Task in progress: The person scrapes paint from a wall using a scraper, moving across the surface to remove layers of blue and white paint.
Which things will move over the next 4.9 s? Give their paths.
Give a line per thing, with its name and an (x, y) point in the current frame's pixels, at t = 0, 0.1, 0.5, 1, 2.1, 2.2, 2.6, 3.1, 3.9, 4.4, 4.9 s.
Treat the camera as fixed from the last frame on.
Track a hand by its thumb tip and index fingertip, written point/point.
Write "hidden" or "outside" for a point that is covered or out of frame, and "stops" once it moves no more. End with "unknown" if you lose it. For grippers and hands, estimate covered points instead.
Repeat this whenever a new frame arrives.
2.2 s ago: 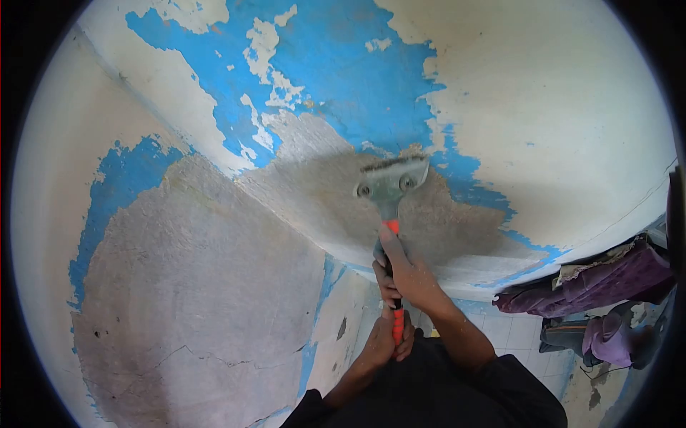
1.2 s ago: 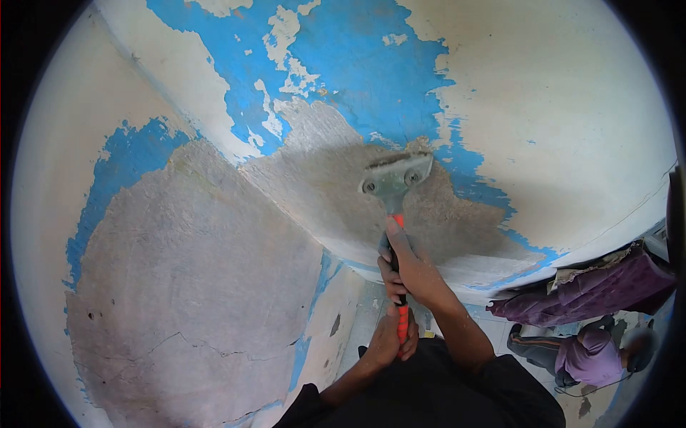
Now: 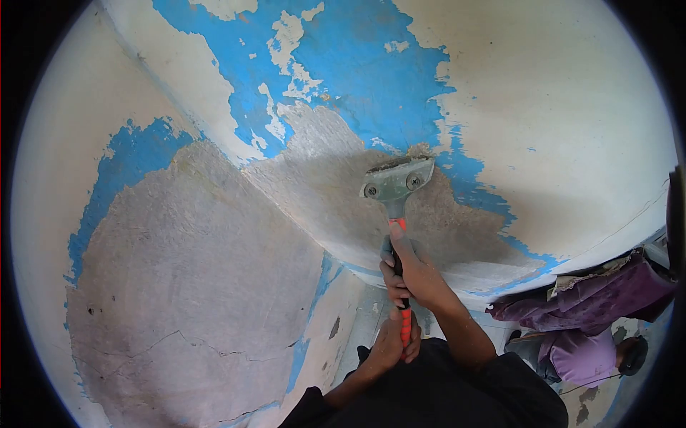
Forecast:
paint scraper with orange and black handle: (398, 223) (396, 221) (392, 218) (391, 222) (379, 217) (382, 222) (380, 215) (380, 218) (388, 216) (387, 215) (380, 213)
left hand: (389, 306)/(411, 333) (389, 305)/(411, 332) (383, 303)/(408, 332) (381, 301)/(404, 330) (368, 301)/(392, 330) (369, 299)/(392, 330) (366, 297)/(387, 329) (359, 294)/(378, 326) (359, 304)/(376, 286) (366, 308)/(386, 294) (352, 298)/(369, 284)
right hand: (395, 224)/(397, 265) (394, 223)/(397, 265) (389, 221)/(394, 261) (384, 223)/(388, 261) (371, 219)/(375, 257) (374, 221)/(377, 259) (370, 217)/(372, 255) (370, 217)/(368, 253) (390, 229)/(364, 217) (387, 225)/(361, 221) (376, 220)/(350, 220)

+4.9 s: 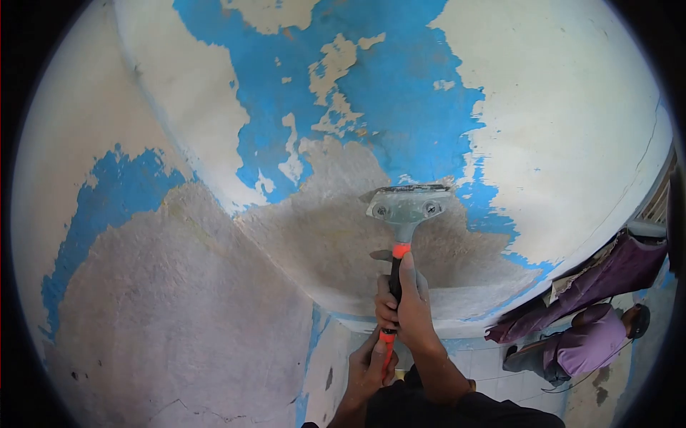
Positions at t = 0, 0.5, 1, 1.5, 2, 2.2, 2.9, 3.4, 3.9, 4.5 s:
paint scraper with orange and black handle: (402, 250) (392, 249) (389, 243) (389, 247) (395, 246) (389, 259) (400, 247) (397, 246) (387, 245) (383, 258)
left hand: (381, 341)/(391, 325) (364, 336)/(373, 321) (359, 333)/(371, 320) (361, 335)/(371, 323) (369, 335)/(381, 331) (372, 341)/(383, 329) (380, 337)/(389, 321) (379, 338)/(389, 322) (383, 341)/(392, 323) (384, 344)/(402, 344)
right hand: (410, 256)/(374, 261) (399, 253)/(363, 262) (397, 247)/(361, 259) (398, 251)/(363, 265) (404, 250)/(372, 268) (396, 262)/(368, 281) (407, 246)/(382, 277) (401, 248)/(378, 279) (389, 251)/(375, 286) (382, 260)/(374, 293)

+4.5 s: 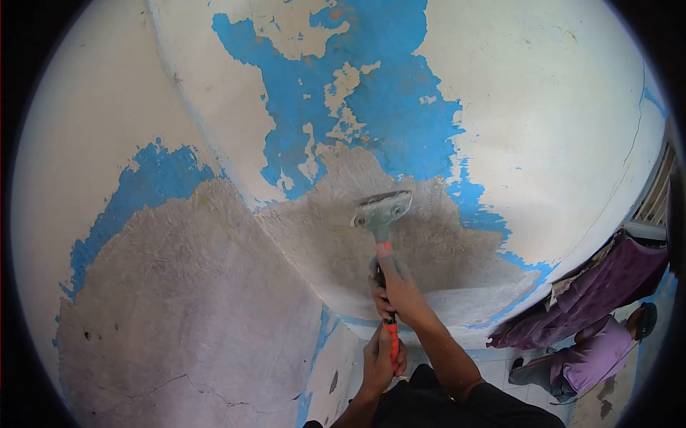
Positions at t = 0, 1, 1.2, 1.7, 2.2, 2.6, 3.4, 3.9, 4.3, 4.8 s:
paint scraper with orange and black handle: (384, 247) (389, 248) (385, 231) (380, 236) (378, 219) (375, 226) (385, 244) (391, 238) (393, 242) (396, 243)
left hand: (383, 327)/(400, 330) (387, 327)/(405, 332) (382, 319)/(401, 324) (380, 322)/(398, 329) (379, 314)/(396, 324) (378, 316)/(397, 323) (377, 324)/(394, 331) (384, 321)/(401, 323) stops
right hand: (382, 245)/(375, 276) (386, 247)/(382, 277) (384, 233)/(379, 267) (378, 239)/(376, 271) (377, 226)/(373, 259) (373, 230)/(371, 263) (383, 244)/(377, 274) (389, 237)/(382, 271) (393, 241)/(385, 274) (397, 241)/(388, 273)

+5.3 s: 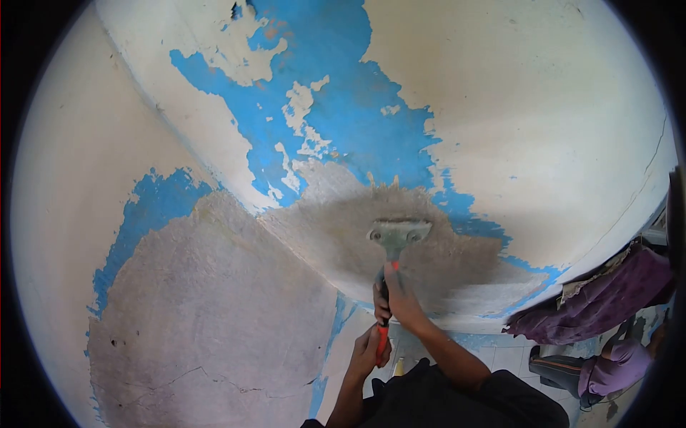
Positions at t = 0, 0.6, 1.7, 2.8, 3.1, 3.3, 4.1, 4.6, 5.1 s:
paint scraper with orange and black handle: (392, 266) (392, 264) (373, 246) (367, 235) (380, 257) (381, 261) (382, 246) stops
left hand: (374, 325)/(387, 338) (376, 325)/(390, 337) (359, 319)/(376, 331) (351, 315)/(371, 327) (361, 324)/(377, 338) (359, 325)/(373, 340) (357, 320)/(372, 338) (354, 323)/(369, 339) (354, 322)/(374, 337)
right hand: (386, 262)/(382, 288) (388, 261)/(383, 287) (363, 250)/(365, 277) (358, 238)/(357, 267) (371, 257)/(369, 283) (373, 259)/(370, 283) (373, 244)/(372, 273) (365, 247)/(367, 275) (365, 247)/(365, 274)

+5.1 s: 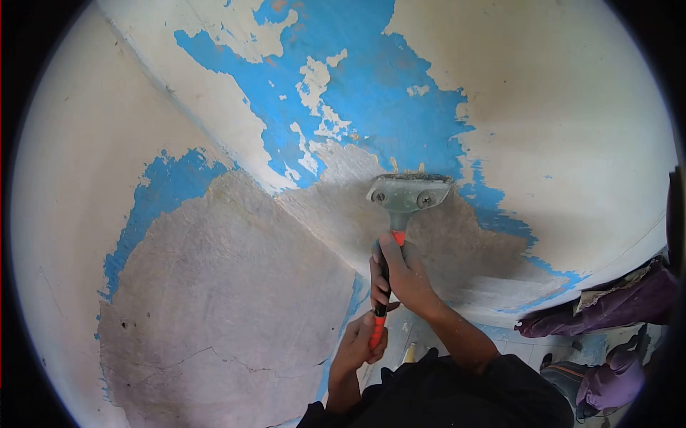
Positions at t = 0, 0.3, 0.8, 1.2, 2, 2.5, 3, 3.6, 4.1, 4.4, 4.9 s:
paint scraper with orange and black handle: (398, 238) (396, 251) (395, 249) (389, 234) (384, 250) (379, 241) (373, 239) (377, 245) (378, 245) (387, 231) (417, 233)
left hand: (367, 313)/(386, 329) (373, 319)/(388, 335) (373, 318)/(390, 334) (367, 310)/(384, 326) (369, 320)/(395, 319) (361, 313)/(379, 323) (348, 318)/(357, 300) (347, 312)/(358, 299) (347, 311)/(356, 298) (345, 308)/(354, 293) (394, 317)/(407, 305)
right hand: (384, 238)/(382, 266) (385, 249)/(384, 274) (382, 248)/(381, 273) (373, 234)/(378, 267) (369, 249)/(373, 274) (364, 239)/(368, 267) (359, 236)/(360, 263) (364, 240)/(364, 263) (367, 240)/(366, 264) (375, 231)/(368, 255) (424, 254)/(394, 268)

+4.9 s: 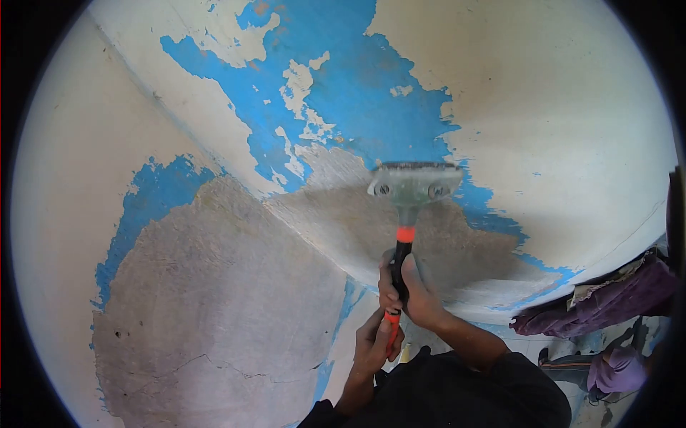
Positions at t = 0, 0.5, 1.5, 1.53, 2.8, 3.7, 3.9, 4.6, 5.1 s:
paint scraper with orange and black handle: (405, 234) (420, 268) (420, 272) (419, 273) (423, 258) (425, 264) (424, 262) (424, 269) (426, 269)
left hand: (385, 319)/(398, 306) (408, 330)/(421, 346) (410, 332)/(419, 349) stops
right hand: (413, 255)/(383, 270) (426, 274)/(411, 299) (420, 275)/(413, 300) (420, 277)/(414, 302) (426, 262)/(415, 296) (427, 268)/(417, 299) (427, 266)/(416, 298) (423, 273)/(416, 303) (425, 272)/(418, 300)

